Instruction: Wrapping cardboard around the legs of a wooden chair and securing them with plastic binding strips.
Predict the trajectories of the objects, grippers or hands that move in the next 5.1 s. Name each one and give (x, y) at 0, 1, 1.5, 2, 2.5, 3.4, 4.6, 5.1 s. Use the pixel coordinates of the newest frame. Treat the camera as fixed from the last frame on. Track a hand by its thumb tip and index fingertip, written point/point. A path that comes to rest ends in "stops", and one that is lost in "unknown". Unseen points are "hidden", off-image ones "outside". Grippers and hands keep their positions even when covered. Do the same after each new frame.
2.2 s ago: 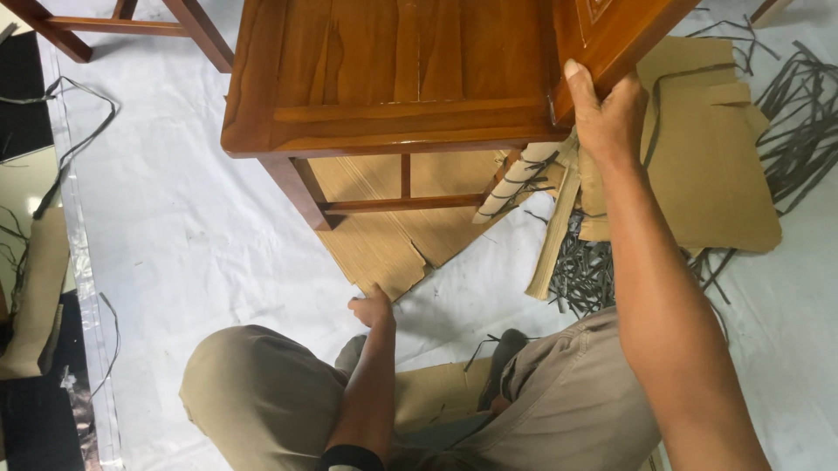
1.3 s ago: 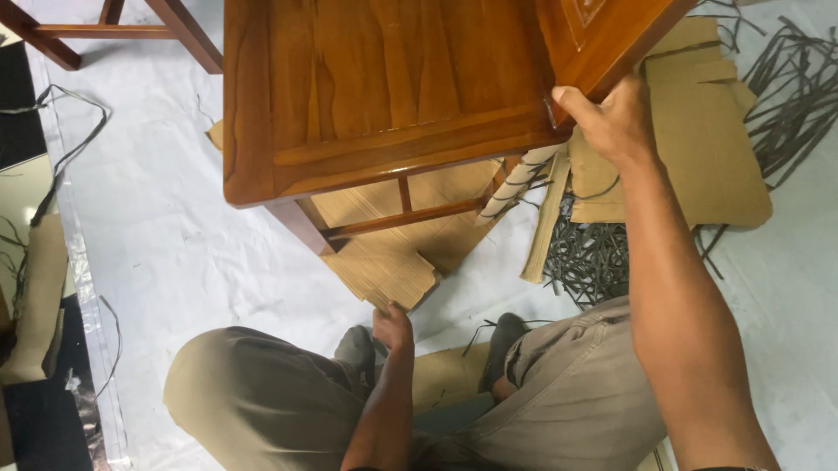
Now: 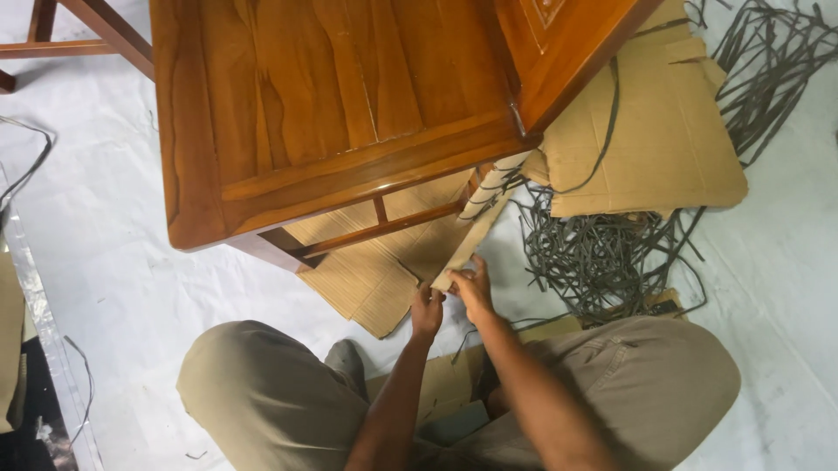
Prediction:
narrow folded cardboard strip: (474, 237) (467, 287) (363, 307) (383, 244) (371, 237) (378, 235) (391, 234) (391, 234)
dark plastic binding strip: hidden hidden hidden hidden hidden hidden (534, 280) (461, 295)
left hand: (437, 290)/(441, 287) (402, 296)/(414, 286) (381, 253)/(379, 257) (359, 249)/(360, 248) (345, 246)/(341, 236) (362, 251)/(362, 227) (452, 309)/(459, 307) (455, 291)/(457, 298)
right hand: (446, 270)/(470, 256) (469, 291)/(473, 292) (417, 315)/(419, 316) (426, 232)/(418, 222) (412, 233)/(407, 219) (421, 246)/(414, 216) (525, 291)/(530, 282) (463, 305)/(461, 299)

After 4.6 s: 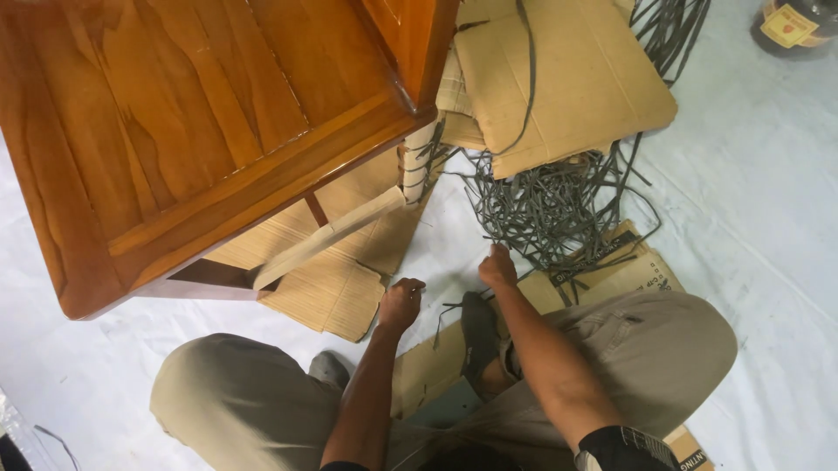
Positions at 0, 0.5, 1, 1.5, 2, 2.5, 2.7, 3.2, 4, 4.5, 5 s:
narrow folded cardboard strip: (330, 235) (330, 235) (330, 235) (330, 235) (327, 229) (321, 233) (317, 233) (306, 233) (318, 236) (321, 231) (322, 229)
dark plastic binding strip: (495, 243) (423, 276) (428, 278) (436, 278) (418, 276) (401, 254) (395, 242) (385, 240) (398, 231) (385, 202) (385, 199)
left hand: (418, 292)/(424, 288) (415, 273)/(420, 280) (419, 288)/(423, 287) (415, 306)/(418, 301) (376, 229)/(379, 208) (377, 220)/(371, 198) (379, 215)/(363, 202) (365, 194)/(360, 195) (366, 198)/(360, 206) (375, 201)/(371, 195) (374, 203)/(366, 202)
right hand: (488, 256)/(492, 247) (426, 286)/(423, 280) (436, 254)/(432, 252) (428, 230)/(426, 236) (405, 262)/(405, 261) (385, 234)/(386, 238) (382, 218)/(383, 223) (380, 215)/(389, 219) (393, 223)/(390, 226) (380, 190)/(379, 192) (382, 182)/(397, 182)

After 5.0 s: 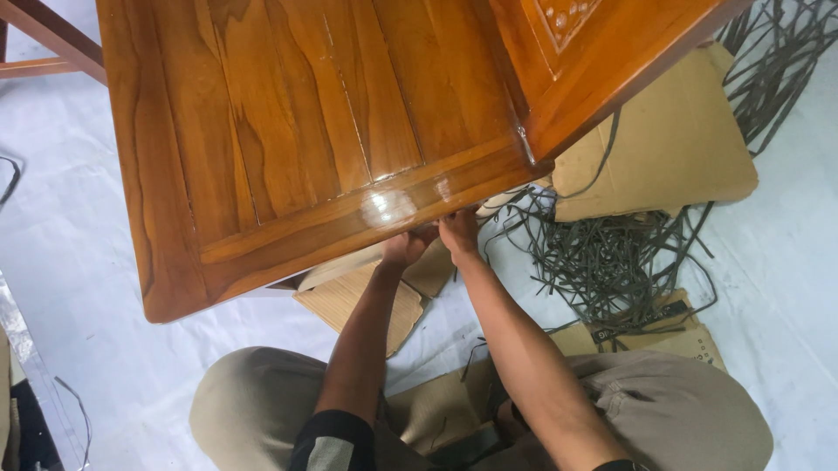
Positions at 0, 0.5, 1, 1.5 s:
dark plastic binding strip: (441, 229) (442, 235) (437, 251) (439, 247)
right hand: (443, 213)/(456, 213) (479, 239)/(465, 237) (433, 250)/(444, 230) (443, 245)/(443, 255)

